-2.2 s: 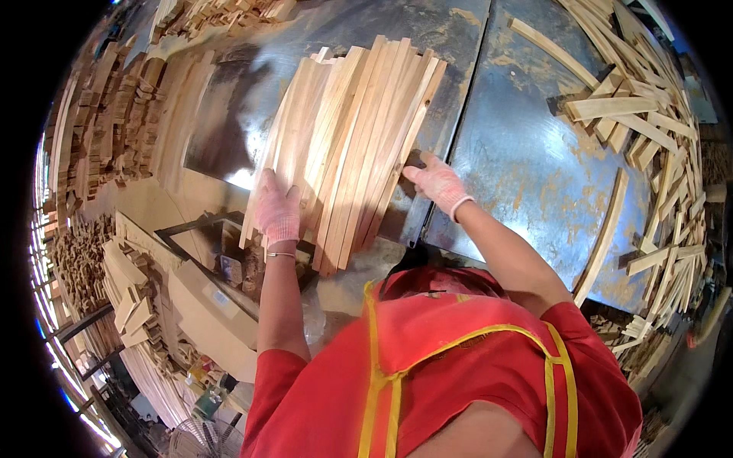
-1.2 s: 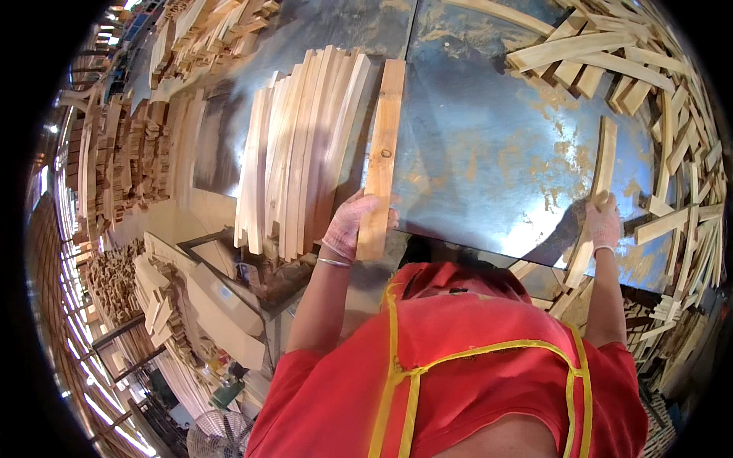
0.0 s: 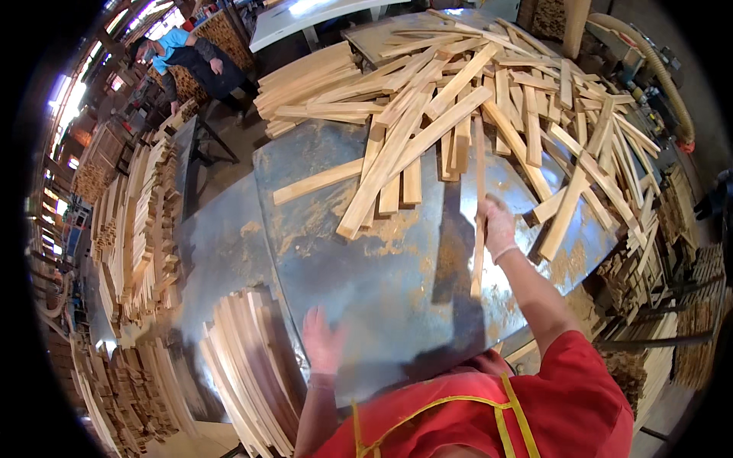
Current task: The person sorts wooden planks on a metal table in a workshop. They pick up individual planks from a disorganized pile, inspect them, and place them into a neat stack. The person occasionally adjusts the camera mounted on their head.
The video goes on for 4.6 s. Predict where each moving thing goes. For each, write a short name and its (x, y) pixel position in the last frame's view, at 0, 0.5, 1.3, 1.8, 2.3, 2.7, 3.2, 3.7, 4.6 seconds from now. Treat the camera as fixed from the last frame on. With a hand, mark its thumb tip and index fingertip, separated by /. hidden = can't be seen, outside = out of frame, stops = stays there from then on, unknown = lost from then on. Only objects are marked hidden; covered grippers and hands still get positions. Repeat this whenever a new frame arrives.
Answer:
curved pale wooden plank: (480, 206) (448, 132) hidden hidden hidden hidden hidden hidden hidden
light wooden plank: (323, 179) (305, 187) (382, 326) (346, 363) (284, 377) (284, 377) (284, 377) hidden hidden
light wooden plank: hidden hidden hidden (386, 336) (378, 342) (346, 381) (329, 370) (296, 374) hidden
pale wooden plank: hidden hidden hidden (454, 231) (452, 228) (450, 238) (450, 238) (450, 238) (428, 279)
pale wooden plank: hidden hidden hidden hidden hidden hidden (428, 256) (428, 256) (413, 317)
left hand: (341, 325)/(322, 307) (348, 163)/(342, 159) (406, 314)/(388, 295) (347, 351)/(339, 340) (336, 363)/(322, 350) (353, 397)/(334, 379) (363, 379)/(346, 378) (326, 386)/(298, 373) (429, 382)/(404, 360)
right hand: (482, 201)/(483, 195) (446, 134)/(452, 135) (462, 261)/(467, 239) (392, 368)/(385, 342) (431, 312)/(435, 272) (462, 296)/(462, 260) (357, 387)/(352, 378) (490, 233)/(495, 220) (431, 374)/(433, 357)

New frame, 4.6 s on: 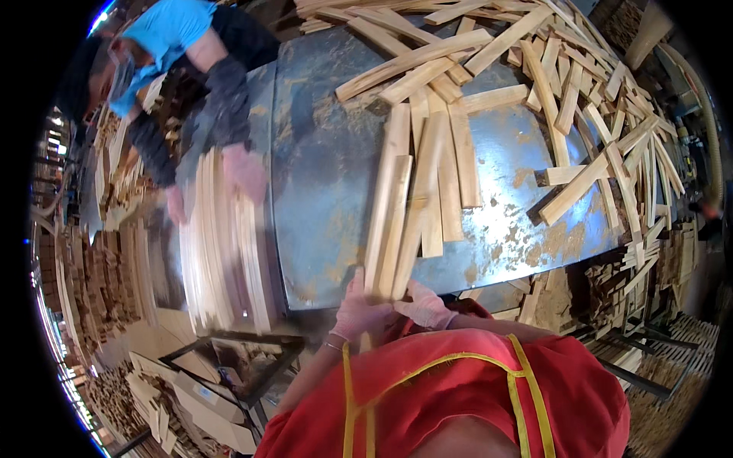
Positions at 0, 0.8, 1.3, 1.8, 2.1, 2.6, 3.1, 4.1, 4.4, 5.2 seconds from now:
long wooden plank: (384, 206) (315, 220) (298, 211) hidden hidden hidden hidden hidden hidden hidden
pale wooden plank: (420, 200) (333, 240) (314, 223) (317, 257) stops
pale wooden plank: (394, 229) (320, 245) (300, 233) (301, 257) (301, 257) (301, 257) hidden hidden hidden hidden
broad curved wooden plank: (431, 212) (431, 212) (401, 196) (288, 235) (288, 235) (285, 229) (578, 182) (625, 339) (634, 307) (643, 280)
left hand: (391, 307)/(373, 276) (336, 292)/(312, 270) (326, 294)/(295, 274) (289, 306)/(282, 302) (319, 333)/(304, 325) (280, 337)/(291, 325) (481, 308)/(475, 276) (531, 297)/(524, 296) (568, 285)/(559, 284) (586, 278)/(575, 277)
right hand: (396, 300)/(403, 284) (351, 293)/(354, 277) (408, 226)/(414, 194) (329, 277)/(342, 249) (316, 272)/(337, 236) (356, 287)/(363, 267) (548, 249)/(549, 246) (601, 351)/(607, 348) (620, 321)/(624, 322) (625, 316)/(617, 315)

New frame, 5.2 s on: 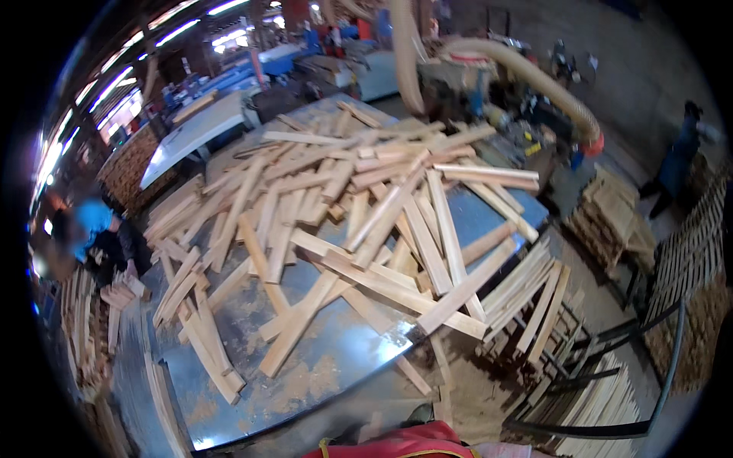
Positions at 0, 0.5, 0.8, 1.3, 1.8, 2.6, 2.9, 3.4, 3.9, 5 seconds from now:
left hand: (351, 409)/(350, 409) outside outside outside/(248, 455) (216, 457)/(215, 449) (212, 452)/(210, 441) outside outside outside outside
right hand: (444, 426)/(440, 425) (373, 443)/(377, 435) outside/(365, 457) outside outside outside outside outside outside/(273, 455) outside

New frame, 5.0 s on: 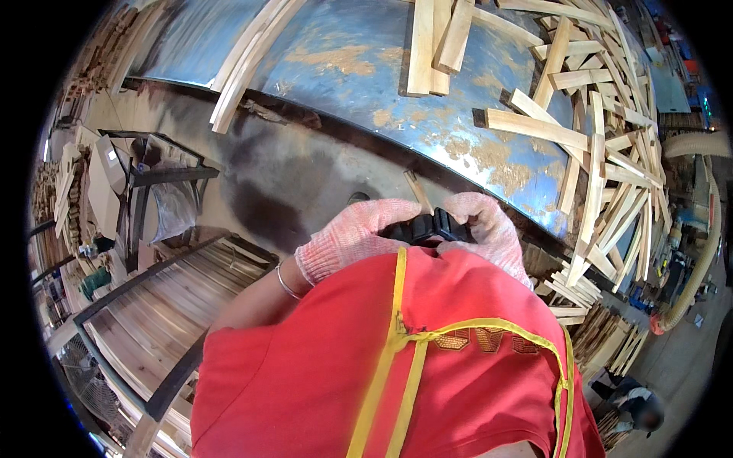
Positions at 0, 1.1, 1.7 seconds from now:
left hand: (418, 255)/(428, 214) (388, 250)/(402, 236) (344, 219)/(351, 205)
right hand: (438, 250)/(448, 209) (425, 241)/(427, 216) (410, 240)/(411, 212)

